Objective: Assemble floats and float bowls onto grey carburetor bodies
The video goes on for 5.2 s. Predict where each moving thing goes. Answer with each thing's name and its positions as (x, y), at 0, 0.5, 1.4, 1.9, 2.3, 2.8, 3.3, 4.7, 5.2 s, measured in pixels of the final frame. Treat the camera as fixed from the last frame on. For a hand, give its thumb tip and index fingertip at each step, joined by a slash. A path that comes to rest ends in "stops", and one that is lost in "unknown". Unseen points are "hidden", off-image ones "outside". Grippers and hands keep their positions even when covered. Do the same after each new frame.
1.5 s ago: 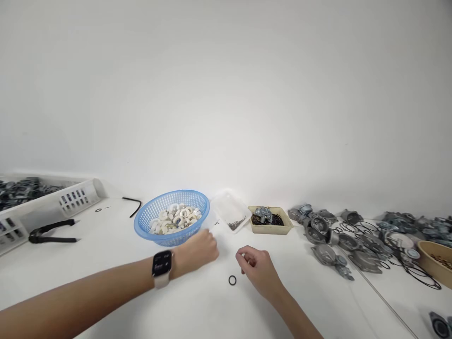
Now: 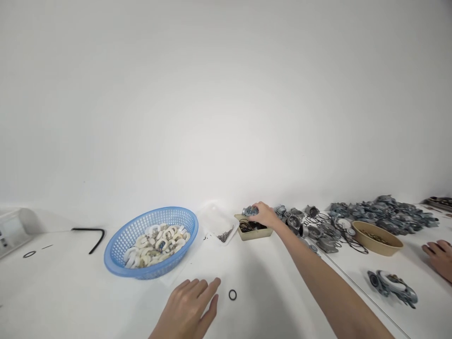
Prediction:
grey carburetor body: (251, 212) (223, 286) (219, 303) (218, 306) (216, 304) (216, 303) (215, 303) (215, 296) (219, 297)
thin black rubber gasket: hidden (231, 249) (230, 252) (243, 230) hidden hidden hidden hidden hidden
left hand: (213, 296)/(222, 285) (219, 315)/(219, 271) (209, 317)/(218, 290) (218, 331)/(224, 273) (226, 322)/(225, 287) (226, 322)/(222, 278) (226, 324)/(222, 283) (223, 321)/(215, 302) (226, 315)/(222, 295)
right hand: (250, 212)/(252, 207) (228, 302)/(224, 281) (228, 262)/(230, 255) (247, 237)/(246, 240) (238, 292)/(238, 294) (241, 306)/(241, 302) (251, 229)/(252, 231) (225, 295)/(228, 296) (217, 287)/(215, 292)

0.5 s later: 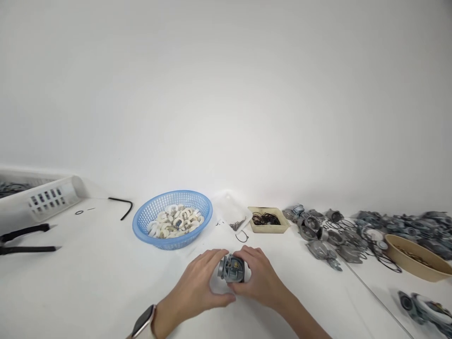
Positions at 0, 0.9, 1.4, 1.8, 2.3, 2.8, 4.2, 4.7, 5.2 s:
grey carburetor body: (232, 268) (227, 283) (226, 284) (224, 283) (224, 282) (223, 281) (224, 275) stops
thin black rubber gasket: (242, 236) (240, 239) (255, 221) hidden hidden hidden hidden hidden hidden
left hand: (226, 293)/(229, 254) (216, 292)/(227, 271) (224, 306)/(233, 257) (233, 300)/(233, 270) (232, 301)/(231, 262) (232, 302)/(231, 266) (229, 299)/(223, 281) (235, 294)/(230, 276) (237, 300)/(231, 285)
right hand: (235, 283)/(233, 265) (237, 248)/(239, 243) (258, 228)/(257, 231) (245, 277)/(245, 279) (247, 290)/(247, 287) (265, 221)/(265, 223) (233, 277)/(236, 278) (227, 268)/(225, 272) (227, 273)/(224, 269)

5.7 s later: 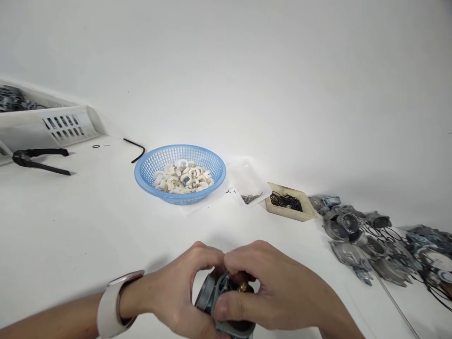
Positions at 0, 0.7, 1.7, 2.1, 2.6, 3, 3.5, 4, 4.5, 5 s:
grey carburetor body: (225, 299) (226, 296) (226, 295) (226, 294) (227, 285) (225, 284) (222, 272) (228, 261) (227, 258) (224, 260)
left hand: outside/(244, 294) outside/(242, 288) outside/(240, 282) outside/(241, 286) (234, 300)/(233, 280) (233, 303)/(233, 278) (232, 309)/(239, 264) (236, 284)/(231, 250) (232, 284)/(229, 250) (225, 297)/(219, 254)
right hand: (214, 312)/(246, 297) (220, 323)/(248, 282) (220, 315)/(244, 278) (223, 318)/(242, 276) (229, 264)/(232, 262) (224, 269)/(233, 261) (227, 298)/(234, 264) (233, 267)/(231, 263) (231, 262)/(234, 259) (233, 261)/(233, 253)

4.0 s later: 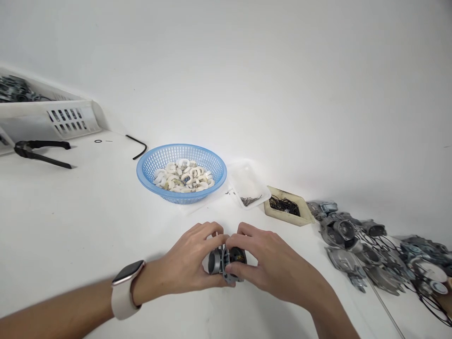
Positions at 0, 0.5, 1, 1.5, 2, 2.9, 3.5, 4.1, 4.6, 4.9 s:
grey carburetor body: (226, 261) (224, 258) (222, 260) (226, 262) (228, 261) (231, 254) stops
left hand: (233, 285)/(230, 250) (229, 284)/(226, 250) (221, 296)/(217, 254) (218, 269)/(214, 253) (216, 265)/(226, 272) (222, 254)/(228, 259) (220, 262)/(236, 223) (218, 259)/(236, 226) (216, 261)/(234, 228) (217, 262)/(233, 228)
right hand: (231, 267)/(229, 263) (229, 262)/(232, 259) (231, 261)/(231, 254) (239, 265)/(241, 261) (240, 268)/(244, 268) (228, 271)/(237, 254) (232, 265)/(234, 240) (230, 270)/(238, 247) (226, 274)/(237, 247) (226, 277)/(238, 247)

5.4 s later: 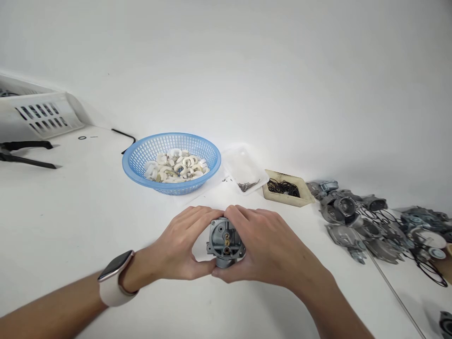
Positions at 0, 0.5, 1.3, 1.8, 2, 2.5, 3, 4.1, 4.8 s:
grey carburetor body: (226, 241) (219, 246) (219, 245) (221, 242) (221, 241) (223, 241) (218, 240) (217, 250) (219, 250)
left hand: (213, 251)/(228, 216) (208, 256)/(223, 209) (212, 254)/(223, 213) (215, 254)/(224, 216) (215, 254)/(223, 217) (216, 254)/(224, 213) (216, 260)/(215, 234) (218, 270)/(215, 242) (218, 270)/(214, 242)
right hand: (224, 264)/(234, 236) (215, 268)/(214, 219) (213, 272)/(213, 221) (214, 278)/(215, 220) (213, 277)/(214, 220) (216, 279)/(214, 219) (232, 250)/(231, 231) (245, 245)/(257, 248) (246, 248)/(257, 249)

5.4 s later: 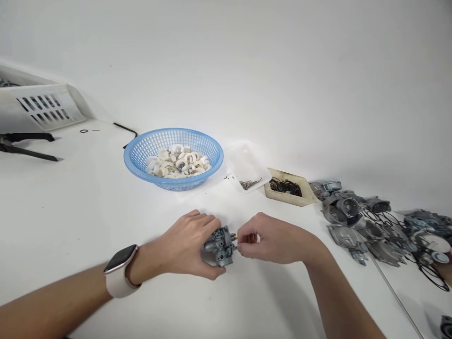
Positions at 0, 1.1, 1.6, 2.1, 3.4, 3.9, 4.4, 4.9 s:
grey metal float bowl: (347, 240) (347, 240) (347, 240) (347, 240) (349, 228) (275, 226) (256, 246) (248, 246)
left hand: (218, 267)/(214, 240) (218, 266)/(215, 239) (218, 266)/(216, 239) (218, 266)/(215, 239) (218, 263)/(218, 235) (219, 264)/(228, 230) (224, 268)/(226, 236) (224, 269)/(225, 237)
right hand: (247, 248)/(258, 250) (244, 249)/(257, 259) (240, 249)/(257, 255) (240, 250)/(256, 254) (350, 229)/(339, 217) (282, 210)/(272, 206) (252, 236)/(250, 222) (247, 241)/(246, 225)

